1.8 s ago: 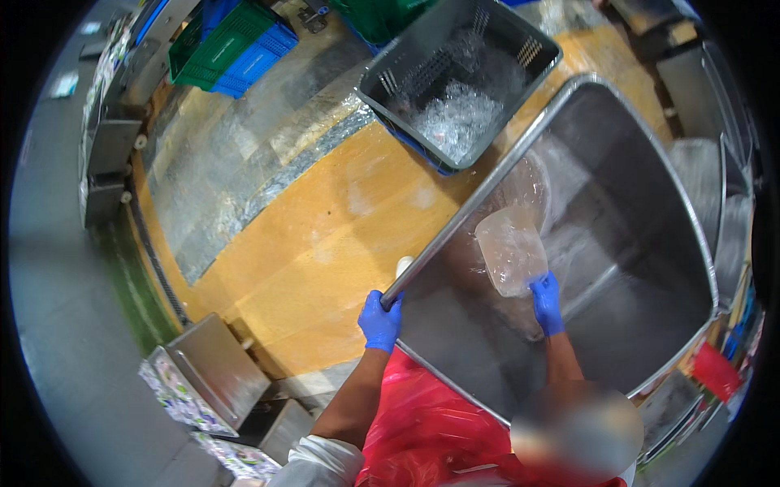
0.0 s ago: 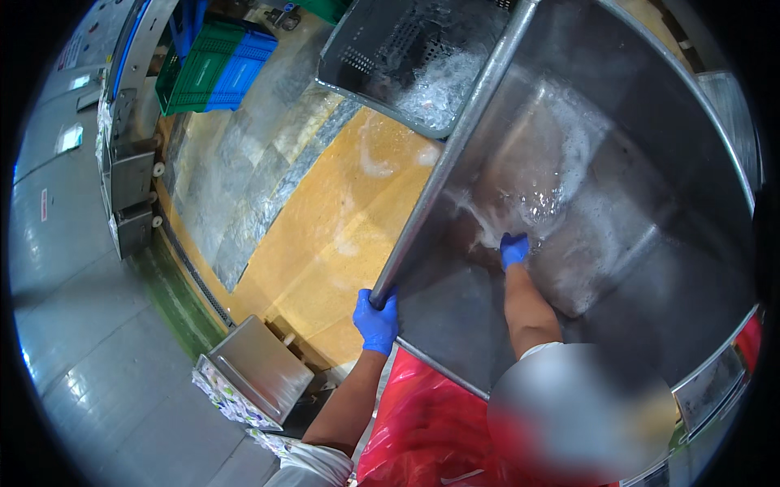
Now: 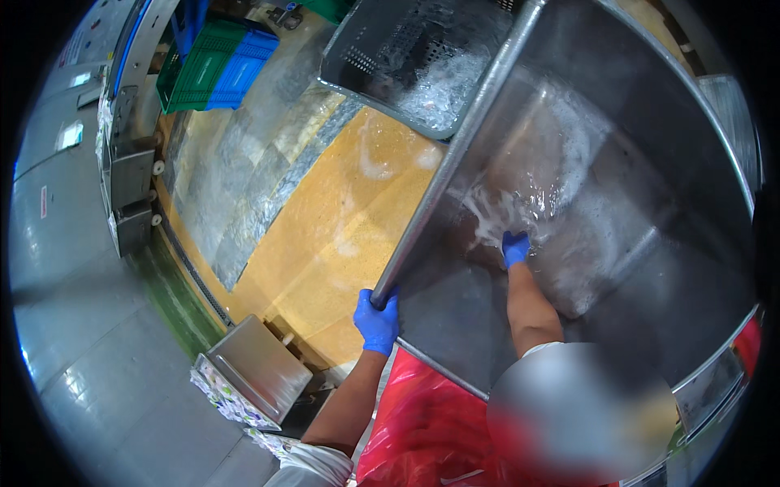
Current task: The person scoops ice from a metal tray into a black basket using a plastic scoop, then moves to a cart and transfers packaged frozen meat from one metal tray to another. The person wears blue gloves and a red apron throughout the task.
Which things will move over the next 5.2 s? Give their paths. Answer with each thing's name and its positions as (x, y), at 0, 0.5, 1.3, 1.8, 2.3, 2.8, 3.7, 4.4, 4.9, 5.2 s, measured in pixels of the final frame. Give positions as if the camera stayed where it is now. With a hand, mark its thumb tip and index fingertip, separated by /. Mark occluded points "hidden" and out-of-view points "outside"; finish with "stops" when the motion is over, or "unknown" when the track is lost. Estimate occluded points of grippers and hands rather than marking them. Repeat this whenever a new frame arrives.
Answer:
translucent plastic scoop: (519, 209) (531, 218) (609, 33) (575, 264) (511, 235) (540, 266) (526, 213) (573, 124) (601, 254) (554, 278)
wheeled stainless steel bin: (573, 207) (572, 243) (577, 262) (584, 235) (581, 216) (577, 216) (574, 243) (572, 296) (590, 249) (585, 220)
left hand: (394, 291)/(379, 300) (404, 288)/(389, 293) (409, 283)/(394, 284) (401, 283)/(384, 292) (396, 290)/(381, 300) (396, 291)/(381, 302) (405, 285)/(389, 290) (424, 279)/(411, 279) (405, 280)/(390, 287) (393, 285)/(377, 295)
right hand: (507, 235)/(518, 236) (566, 263)/(566, 246) unknown

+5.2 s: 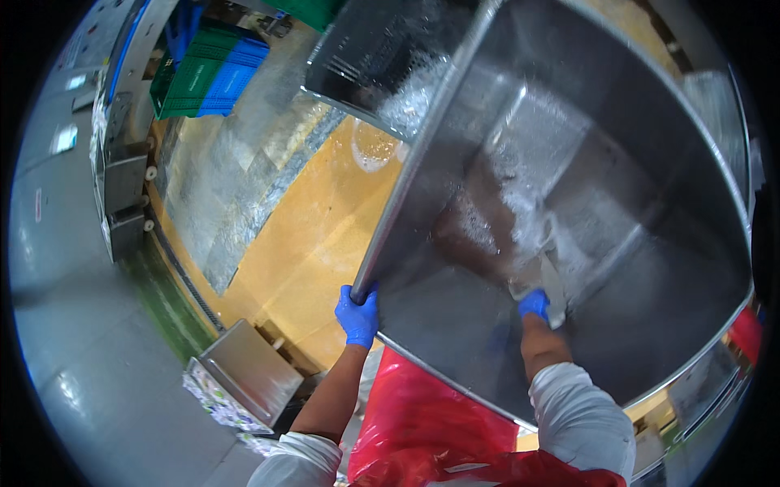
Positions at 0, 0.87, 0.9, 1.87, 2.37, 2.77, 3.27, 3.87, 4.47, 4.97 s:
translucent plastic scoop: (536, 278) (510, 196) (513, 188) (480, 6) (584, 251) (499, 242) (490, 236) (508, 134) (598, 208) (501, 239)
wheeled stainless steel bin: (561, 219) (540, 244) (542, 245) (547, 259) (569, 227) (559, 216) (563, 217) (542, 269) (569, 234) (548, 219)
left hand: (373, 286)/(358, 296) (385, 282)/(371, 292) (386, 282)/(373, 291) (395, 276)/(380, 276) (389, 276)/(374, 284) (387, 276)/(371, 287) (388, 276)/(372, 288) (399, 276)/(385, 277) (393, 277)/(379, 283) (381, 281)/(366, 293)
right hand: (524, 302)/(528, 297) (522, 256)/(528, 241) (526, 254)/(534, 240) (544, 32)/outside (580, 291)/(593, 278) (497, 259)/(501, 255) (513, 285)/(513, 265) (545, 141)/(549, 136) (605, 268)/(618, 248) (495, 254)/(499, 251)

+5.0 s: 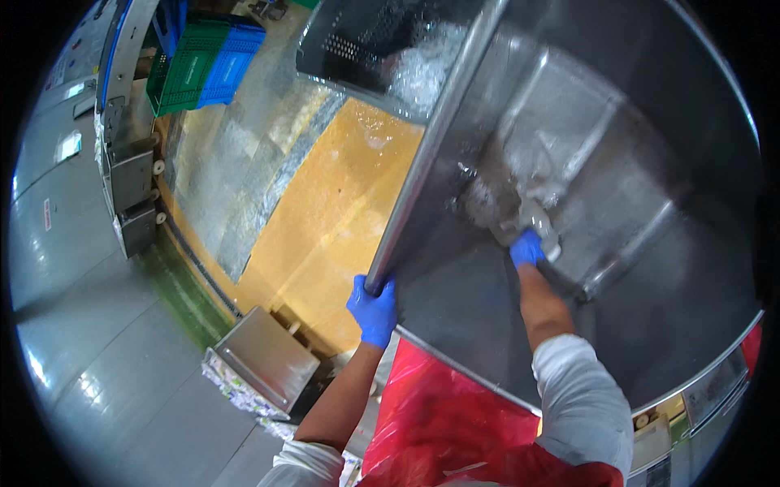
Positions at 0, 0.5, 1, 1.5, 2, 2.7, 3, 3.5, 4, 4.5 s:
translucent plastic scoop: (522, 222) (524, 210) (645, 85) (653, 167) (533, 233) (560, 191) (621, 144) (665, 139) (529, 225) (529, 202)
wheeled stainless steel bin: (573, 207) (584, 213) (562, 294) (578, 253) (564, 195) (576, 241) (574, 277) (585, 245) (570, 203) (601, 215)
left hand: (389, 275)/(374, 288) (399, 271)/(384, 281) (414, 267)/(400, 268) (410, 266)/(393, 267) (388, 275)/(373, 288) (402, 267)/(387, 270) (414, 262)/(400, 266) (406, 262)/(392, 265) (392, 275)/(375, 287) (405, 267)/(389, 274)
right hand: (515, 237)/(519, 234) (532, 266)/(534, 257) (611, 98)/(645, 59) (666, 234)/(686, 211) (536, 256)/(540, 250) (534, 287)/(539, 269) (553, 215)/(592, 169) (685, 168)/(700, 104) (528, 252)/(532, 246) (541, 280)/(548, 267)

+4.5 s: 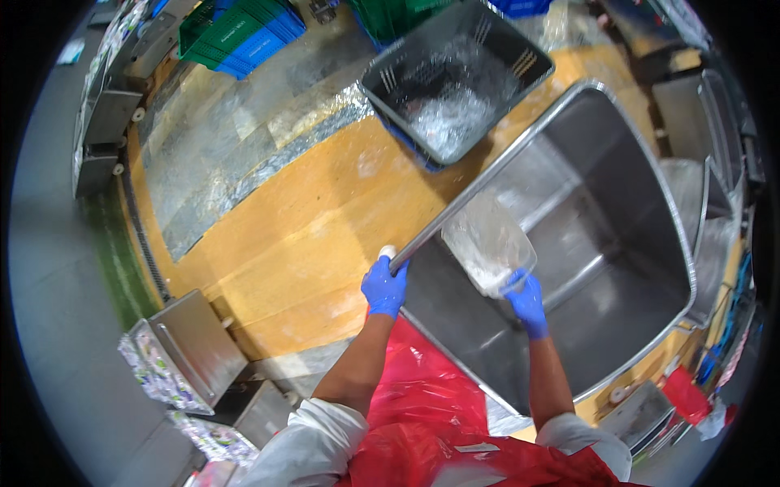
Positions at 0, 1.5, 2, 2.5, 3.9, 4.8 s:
translucent plastic scoop: (489, 245) (456, 99) (456, 99) (456, 99) hidden hidden
wheeled stainless steel bin: (555, 250) (596, 265) (577, 298) (516, 294) (306, 213) (180, 178)
left hand: (406, 262)/(390, 266) (471, 219)/(460, 206) (444, 223)/(429, 195) (253, 321)/(256, 319) (139, 224)/(144, 227) (102, 119)/(103, 122)
right hand: (504, 290)/(511, 282) (518, 372)/(532, 364) (503, 377)/(507, 373) (449, 378)/(454, 377) (251, 249)/(258, 249) (153, 198)/(157, 202)

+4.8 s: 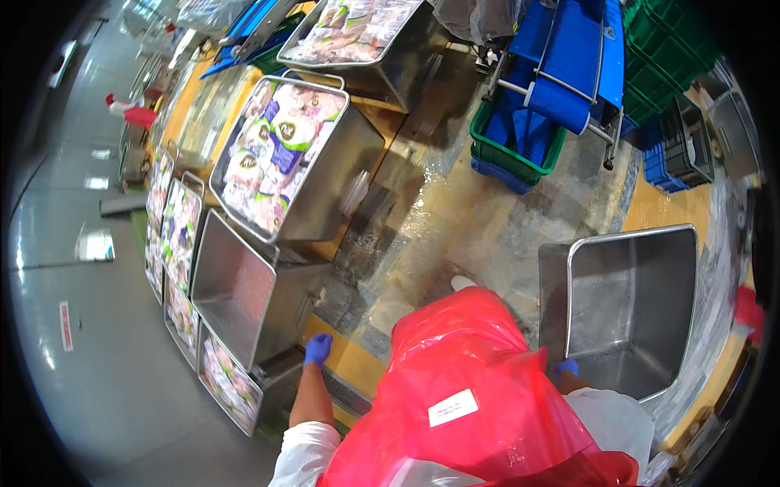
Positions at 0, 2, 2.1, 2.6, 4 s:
wheeled stainless steel bin: (622, 310) (381, 178) stops
purple and green chicken pack: hidden (268, 172) (266, 171) (250, 193) hidden
left hand: (334, 335)/(333, 337) (256, 166)/(258, 173) (261, 165)/(263, 169) (246, 209)/(253, 218) (268, 146)/(265, 146)
right hand: (560, 367)/(564, 367) (316, 133)/(328, 131) (322, 147)/(329, 149) (308, 140)/(324, 136) (407, 173)/(415, 169)

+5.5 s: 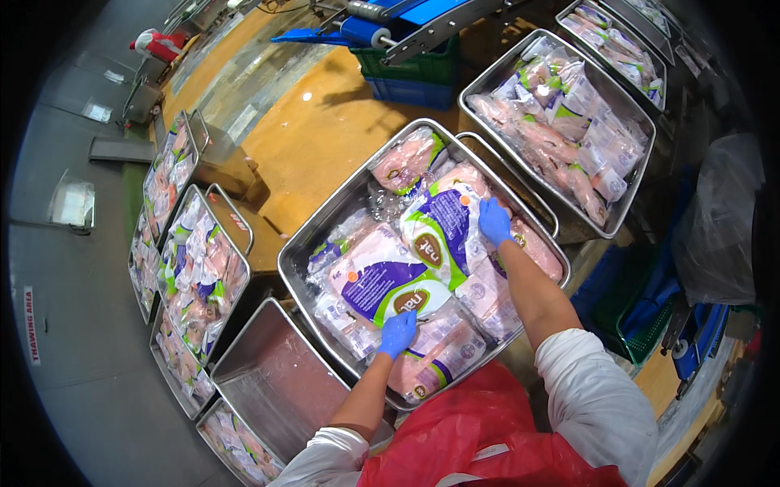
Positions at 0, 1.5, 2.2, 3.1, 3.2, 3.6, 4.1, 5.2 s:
wheeled stainless steel bin: (595, 431) (595, 431) (586, 468) (591, 428) stops
purple and green chicken pack: (444, 224) (604, 461) hidden hidden hidden hidden hidden hidden
purple and green chicken pack: (380, 280) (535, 451) hidden hidden hidden hidden hidden hidden
white-labelled chicken pack: hidden (437, 357) (437, 357) (437, 357) (437, 357) (429, 352) (454, 354) (628, 449)
white-labelled chicken pack: hidden (502, 277) (502, 277) (502, 277) (502, 277) (502, 277) (503, 277) (598, 455)
left hand: (414, 314)/(410, 320) (559, 435)/(563, 426) (544, 391)/(545, 384) (392, 329)/(380, 323) (391, 338)/(378, 336) (379, 350)/(377, 358) (449, 376)/(450, 369) (561, 472)/(551, 465)
right hand: (476, 208)/(483, 205) (594, 424)/(586, 428) (542, 446)/(537, 451) (525, 439)/(531, 443) (543, 426)/(552, 428) (498, 342)/(509, 333) (492, 330)/(496, 331) (581, 475)/(582, 468)

